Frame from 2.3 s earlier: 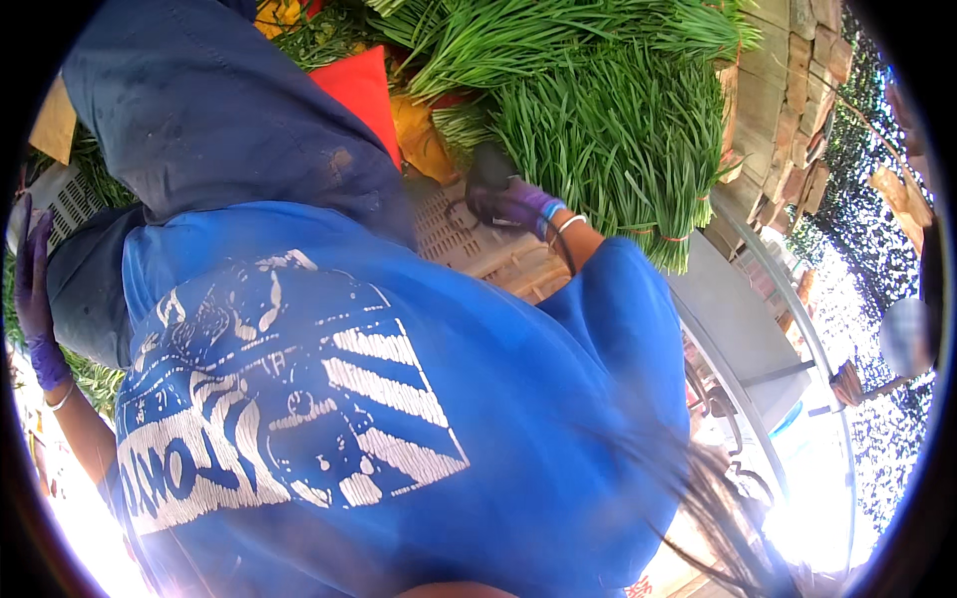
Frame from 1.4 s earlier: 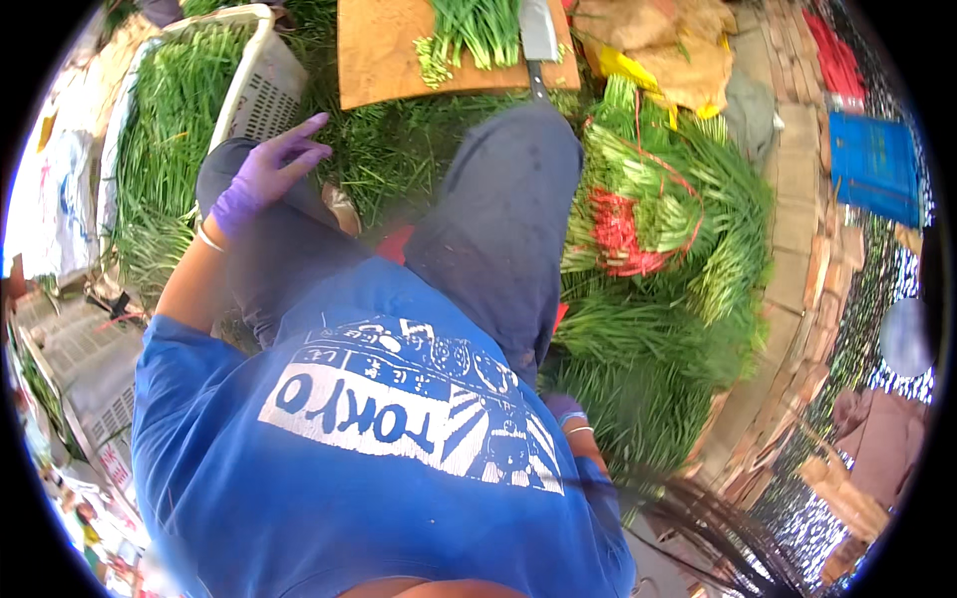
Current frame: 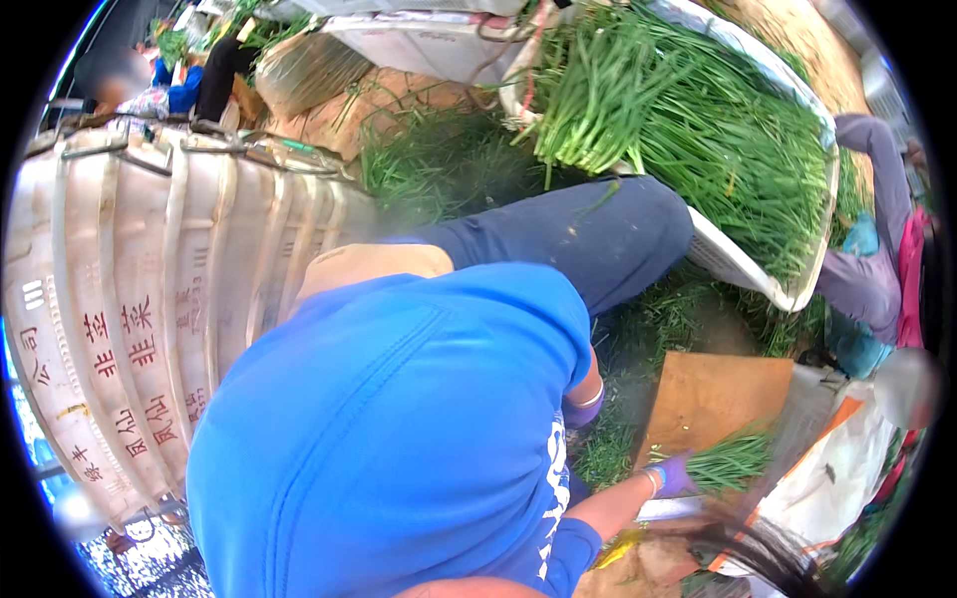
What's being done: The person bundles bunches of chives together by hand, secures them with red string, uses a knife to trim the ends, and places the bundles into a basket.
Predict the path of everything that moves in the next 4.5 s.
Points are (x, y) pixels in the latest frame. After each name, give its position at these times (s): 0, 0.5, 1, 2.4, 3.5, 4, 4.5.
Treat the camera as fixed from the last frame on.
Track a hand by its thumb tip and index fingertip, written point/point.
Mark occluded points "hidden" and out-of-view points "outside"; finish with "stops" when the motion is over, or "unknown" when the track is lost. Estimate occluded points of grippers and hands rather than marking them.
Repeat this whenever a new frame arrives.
bunch of green chives: (721, 465) (691, 424) (691, 392) (716, 557) outside outside outside
left hand: (631, 427)/(637, 417) (649, 421)/(642, 367) (631, 424)/(643, 419) (643, 444)/(685, 448) (610, 432)/(621, 460) (576, 454)/(588, 492) (547, 499)/(618, 508)
right hand: (690, 449)/(692, 484) (647, 421)/(652, 423) (596, 382)/(637, 416) (727, 522)/(732, 524) outside (617, 594)/outside outside

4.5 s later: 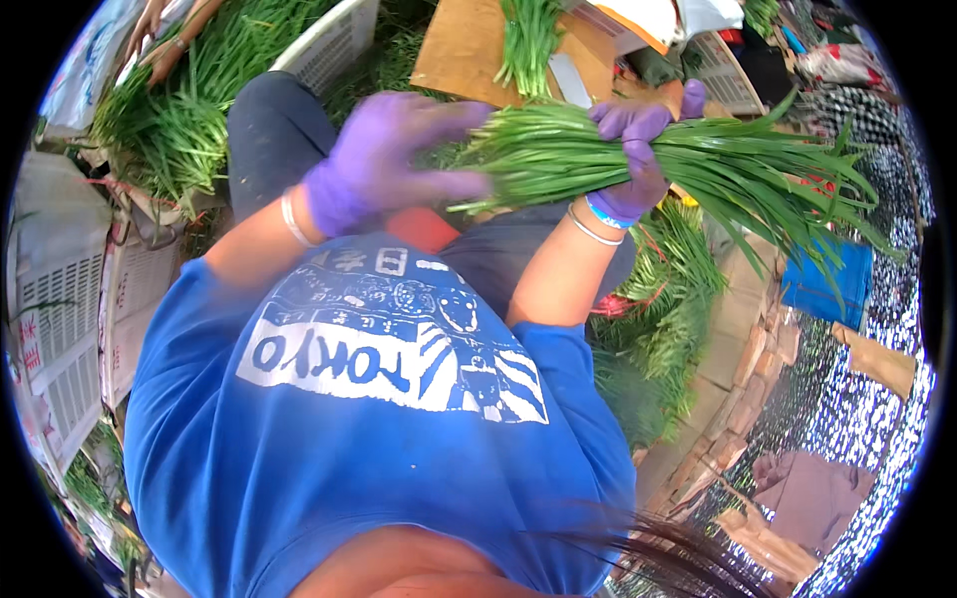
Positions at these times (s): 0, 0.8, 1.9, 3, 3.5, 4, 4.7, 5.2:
bunch of green chives: (643, 152) (599, 145) (656, 185) (619, 151) (489, 17) (500, 63) (490, 72) (510, 44)
left hand: (482, 190)/(497, 115) (508, 163)/(512, 137) (516, 183)/(505, 172) (479, 127)/(486, 73) (514, 48)/(514, 29) (469, 58)/(502, 47) (488, 40)/(470, 41) (520, 81)/(474, 61)
right hand: (633, 141)/(693, 83) (595, 127)/(636, 80) (625, 166)/(684, 118) (629, 136)/(642, 94) (526, 18)/(549, 3) (492, 62)/(496, 38) (538, 70)/(540, 79) (498, 91)/(485, 106)

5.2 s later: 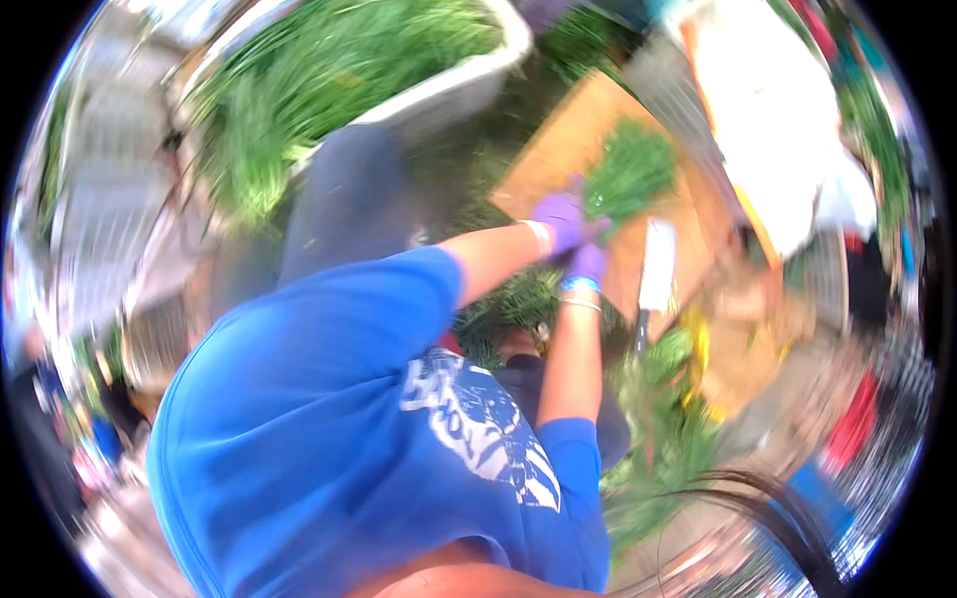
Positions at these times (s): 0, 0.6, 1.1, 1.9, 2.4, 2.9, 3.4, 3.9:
bunch of green chives: (625, 173) (570, 197) stops
bunch of green chives: hidden (300, 118) (321, 80) (299, 74) (251, 143) (313, 207) (579, 426) (587, 433)
left hand: (608, 228)/(578, 179) (274, 134)/(231, 146) (342, 98)/(278, 104) (294, 118)/(281, 108) (195, 177)/(219, 166) (286, 290)/(339, 229) (438, 371)/(489, 374) (483, 329)/(505, 324)
right hand: (590, 217)/(573, 222) (584, 281)/(601, 269) (578, 358)/(600, 336) unknown

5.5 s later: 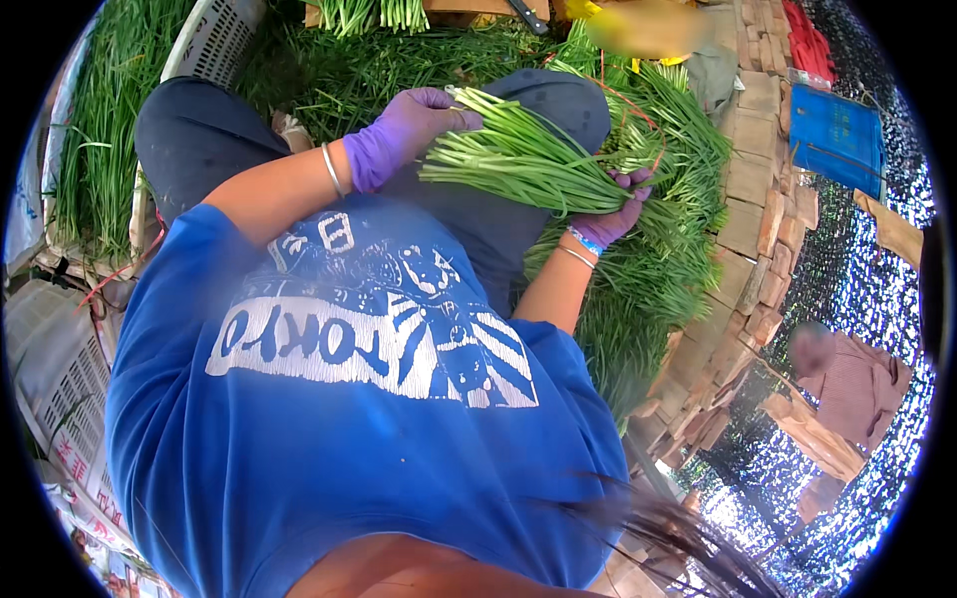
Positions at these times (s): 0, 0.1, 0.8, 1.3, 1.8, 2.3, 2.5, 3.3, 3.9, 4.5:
bunch of green chives: (553, 164) (546, 164) (544, 160) (540, 170) (538, 169) (536, 170) (536, 177) (538, 179) (534, 171) (532, 171)
left hand: (474, 121)/(473, 124) (457, 127)/(459, 128) (484, 137)/(489, 128) (406, 110)/(417, 101) (441, 130)/(454, 124) (461, 141)/(475, 131) (457, 146)/(462, 129) (459, 136)/(483, 128) (453, 118)/(469, 115) (414, 96)/(423, 113)

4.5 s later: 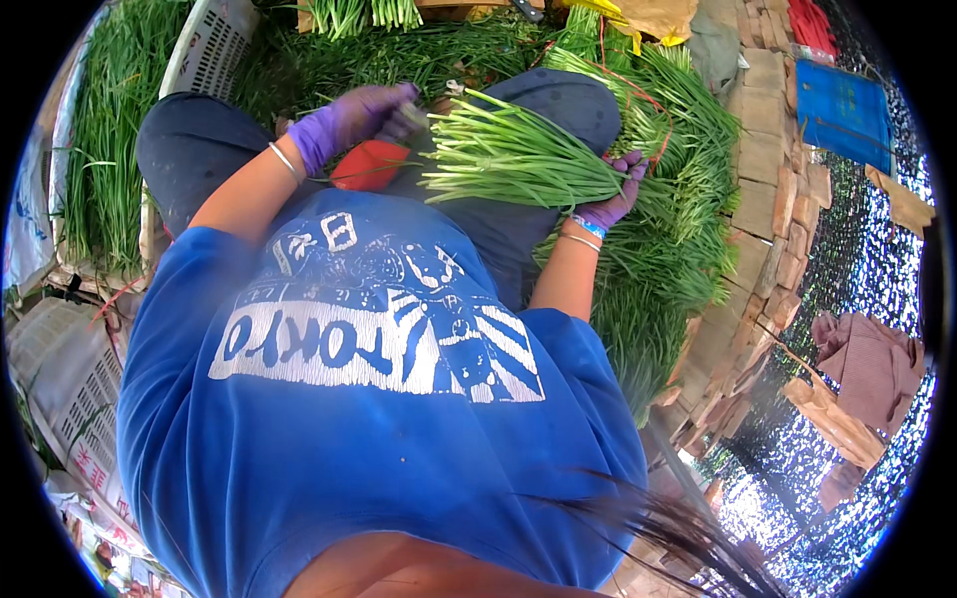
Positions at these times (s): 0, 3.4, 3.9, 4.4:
bunch of green chives: (538, 160) (581, 131) (570, 129) (562, 127)
left hand: (413, 93)/(424, 109) (516, 117)/(530, 85) (495, 53)/(501, 49) (506, 95)/(508, 94)

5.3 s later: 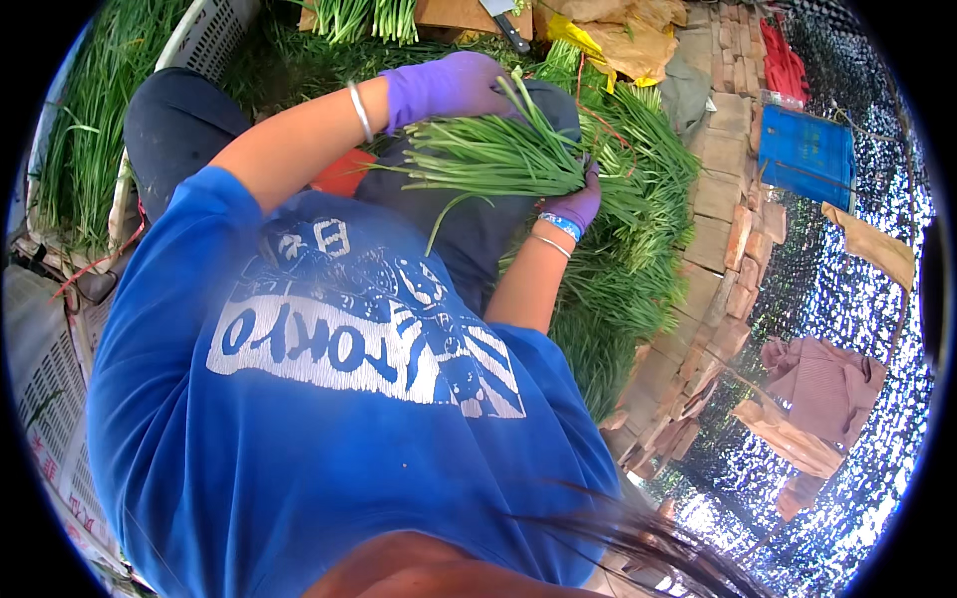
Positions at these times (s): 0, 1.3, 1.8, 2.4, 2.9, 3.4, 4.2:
bunch of green chives: (516, 154) (514, 165) (513, 172) (511, 161) (512, 168) (514, 162) (593, 140)
left hand: (508, 114)/(508, 104) (387, 104)/(385, 103) (431, 137)/(425, 142) (419, 127)/(441, 110) (439, 150)/(439, 146) (441, 134)/(437, 126) (466, 147)/(516, 30)
right hand: (595, 170)/(588, 152) (598, 164)/(589, 150) (596, 163)/(586, 150) (599, 155)/(587, 142) (603, 169)/(592, 157) (603, 163)/(596, 154) (636, 99)/(648, 94)

